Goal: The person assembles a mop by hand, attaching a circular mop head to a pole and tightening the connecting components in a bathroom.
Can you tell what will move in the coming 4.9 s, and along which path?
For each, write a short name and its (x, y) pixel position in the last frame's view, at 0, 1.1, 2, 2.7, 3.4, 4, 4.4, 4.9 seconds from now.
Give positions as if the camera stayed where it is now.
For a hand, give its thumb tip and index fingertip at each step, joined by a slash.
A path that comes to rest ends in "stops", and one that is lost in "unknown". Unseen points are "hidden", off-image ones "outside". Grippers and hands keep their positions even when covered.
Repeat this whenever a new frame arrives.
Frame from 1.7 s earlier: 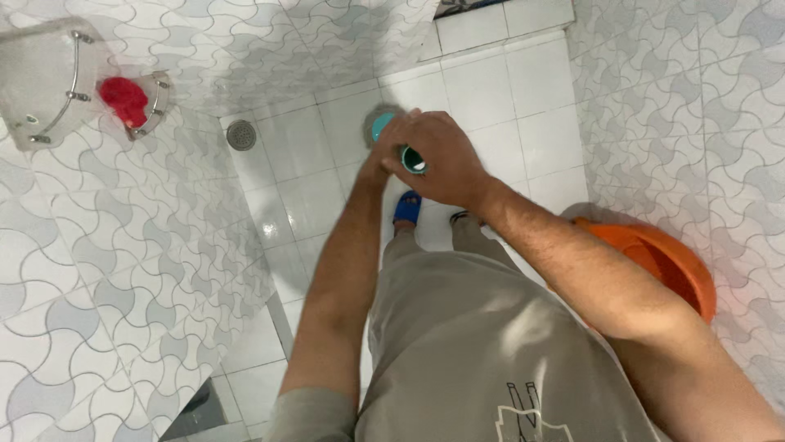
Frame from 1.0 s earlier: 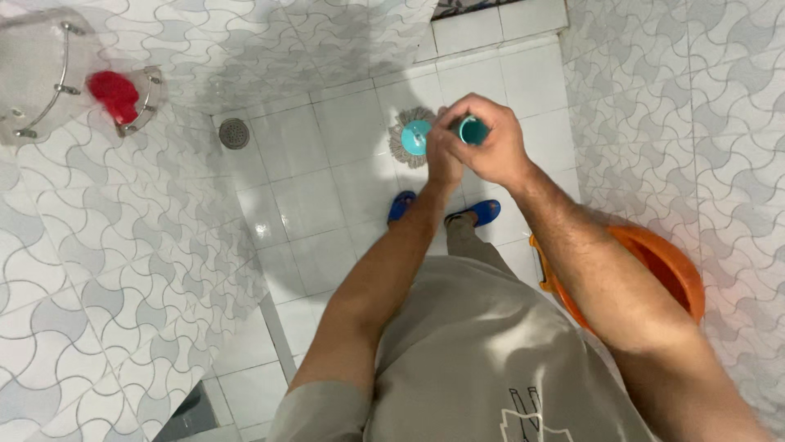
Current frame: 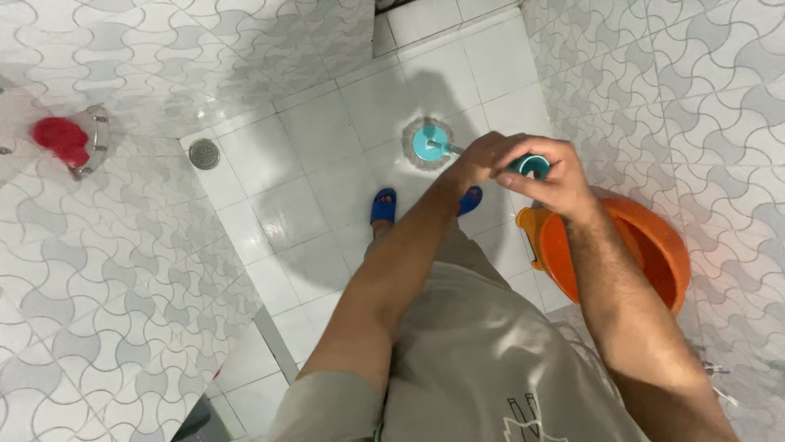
turquoise spin mop with metal pole: (451, 149) (511, 128) (529, 113) (542, 111) (567, 101) (616, 93) (647, 88) (700, 87)
left hand: (518, 151)/(524, 139) (423, 119)/(441, 135) (473, 123)/(478, 141) (479, 137)/(483, 145) (496, 138)/(494, 147) (542, 121)/(539, 129) (560, 105)/(558, 114) (615, 90)/(608, 100)
right hand: (503, 176)/(504, 168) (556, 136)/(577, 124) (643, 63)/(661, 80) (582, 113)/(606, 101) (675, 43)/(696, 52) (739, 30)/(756, 47) (681, 65)/(697, 67) (736, 72)/(755, 80)

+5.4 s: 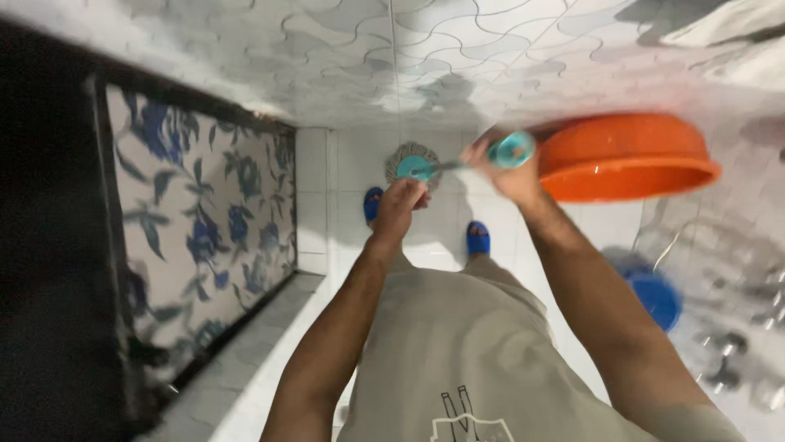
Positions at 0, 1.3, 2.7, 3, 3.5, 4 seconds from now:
turquoise spin mop with metal pole: (444, 167) (488, 266) (511, 261) (497, 282) (475, 306) (460, 319)
left hand: (417, 185)/(421, 190) (546, 355)/(546, 331) (510, 334)/(511, 323) (504, 373)/(496, 346) (454, 399)/(456, 368) (431, 428)/(436, 389)
right hand: (476, 157)/(488, 153) (484, 276)/(496, 261) (478, 283)/(490, 279) (480, 296)/(491, 304) (449, 311)/(461, 315) (437, 327)/(447, 333)

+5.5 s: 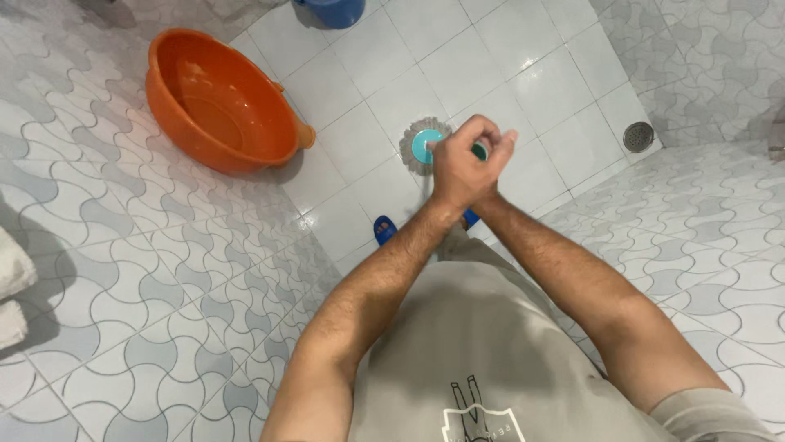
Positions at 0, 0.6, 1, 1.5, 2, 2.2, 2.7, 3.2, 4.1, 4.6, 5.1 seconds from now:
turquoise spin mop with metal pole: (432, 146) (480, 108) (516, 107) (542, 82) (554, 3) (576, 28) (552, 4) outside outside outside outside
left hand: (516, 144)/(499, 142) (577, 135)/(553, 128) (636, 110)/(612, 102) (687, 117)/(666, 110) (623, 29)/outside (591, 33)/(601, 21) (611, 43)/outside (608, 30)/outside outside outside outside
right hand: (439, 160)/(454, 143) (489, 142)/(489, 123) (529, 116)/(540, 98) (581, 97)/(597, 84) (567, 27)/(561, 22) (553, 43)/(547, 34) (542, 65)/(547, 58) (541, 33)/(553, 16) outside outside outside

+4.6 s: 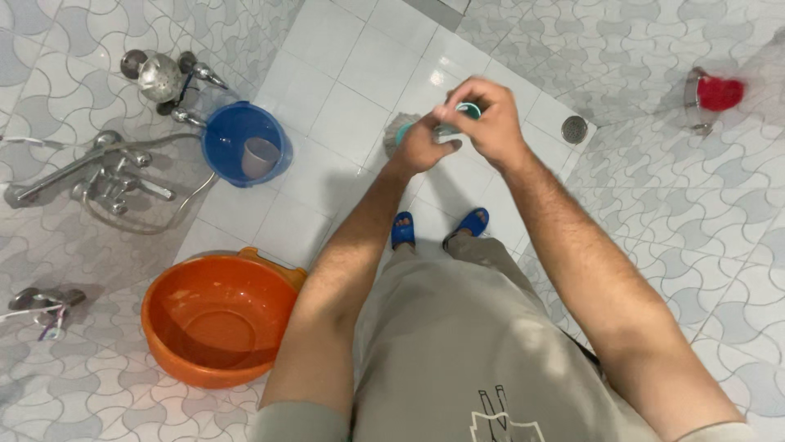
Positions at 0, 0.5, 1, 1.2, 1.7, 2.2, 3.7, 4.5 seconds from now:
turquoise spin mop with metal pole: (429, 130) (447, 108) (487, 68) (471, 79) (490, 68) (518, 56) outside hidden
left hand: (458, 147)/(458, 119) (467, 122)/(463, 107) (500, 91)/(491, 62) (517, 86)/(507, 62) (511, 79)/(500, 61) (523, 78)/(511, 57) (630, 29)/outside (693, 2)/outside
right hand: (441, 117)/(455, 113) (457, 87)/(476, 88) (513, 25)/(531, 31) (513, 59)/(523, 56) (520, 48)/(533, 33) (536, 75)/(557, 35) (513, 49)/(512, 17) (553, 56)/(561, 9)

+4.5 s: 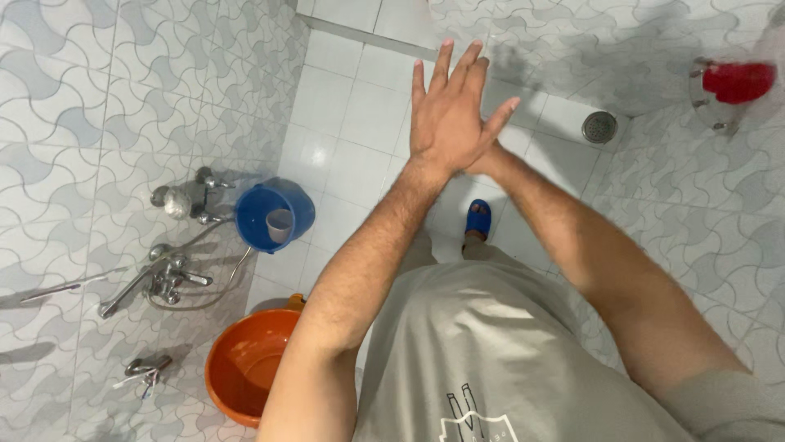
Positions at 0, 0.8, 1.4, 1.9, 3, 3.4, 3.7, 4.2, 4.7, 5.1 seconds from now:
turquoise spin mop with metal pole: hidden hidden hidden hidden (584, 132) (570, 138) (559, 143) (542, 151) (460, 132) (414, 156)
left hand: (515, 106)/(482, 63) (555, 121)/(528, 71) (570, 135)/(550, 89) (597, 146)/(581, 97) (650, 173)/(643, 163) (668, 206)/(678, 183) (672, 211)/(664, 202) (600, 199)/(608, 191) (505, 184)/(517, 172) (493, 167)/(494, 150)
right hand: (429, 155)/(428, 110) (482, 114)/(476, 97) (497, 118)/(499, 95) (520, 130)/(518, 104) (578, 162)/(577, 150) (563, 186)/(589, 165) (573, 176)/(599, 164) (535, 179)/(536, 167) (454, 176)/(466, 172) (432, 190)/(440, 181)

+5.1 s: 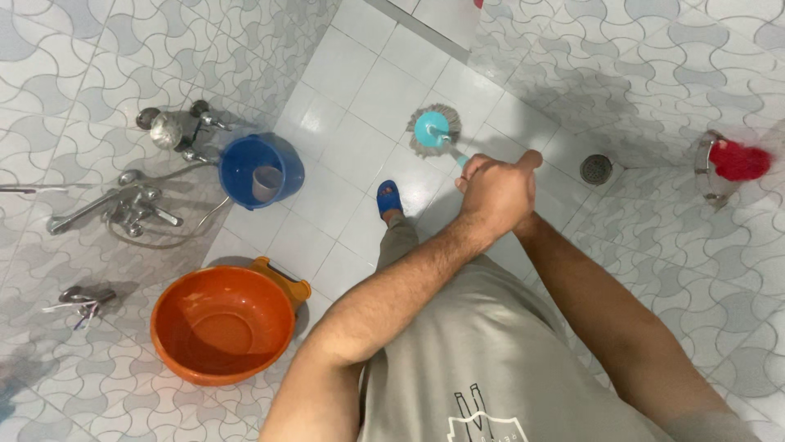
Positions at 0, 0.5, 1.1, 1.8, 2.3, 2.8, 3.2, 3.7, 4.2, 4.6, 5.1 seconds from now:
turquoise spin mop with metal pole: (450, 147) (433, 152) (408, 172) (390, 198) (393, 228) (411, 225) (430, 203) (401, 201) (388, 196) (386, 203) (422, 185)
left hand: (528, 178)/(534, 162) (478, 174)/(471, 145) (394, 237)/(379, 214) (390, 287)/(395, 271) (341, 364)/(357, 303) (378, 336)/(381, 313) (398, 327)/(395, 302) (229, 437)/(260, 362) (232, 428)/(256, 356) outside/(279, 352) (332, 393)/(359, 309)
right hand: (456, 186)/(467, 179) (475, 172)/(469, 171) (423, 184)/(424, 184) (388, 230)/(389, 233) (374, 257)/(396, 235) (400, 241)/(411, 229) (404, 231)/(410, 233) (371, 219)/(369, 222) (355, 224)/(365, 219) (397, 191)/(399, 201) (444, 175)/(444, 182)

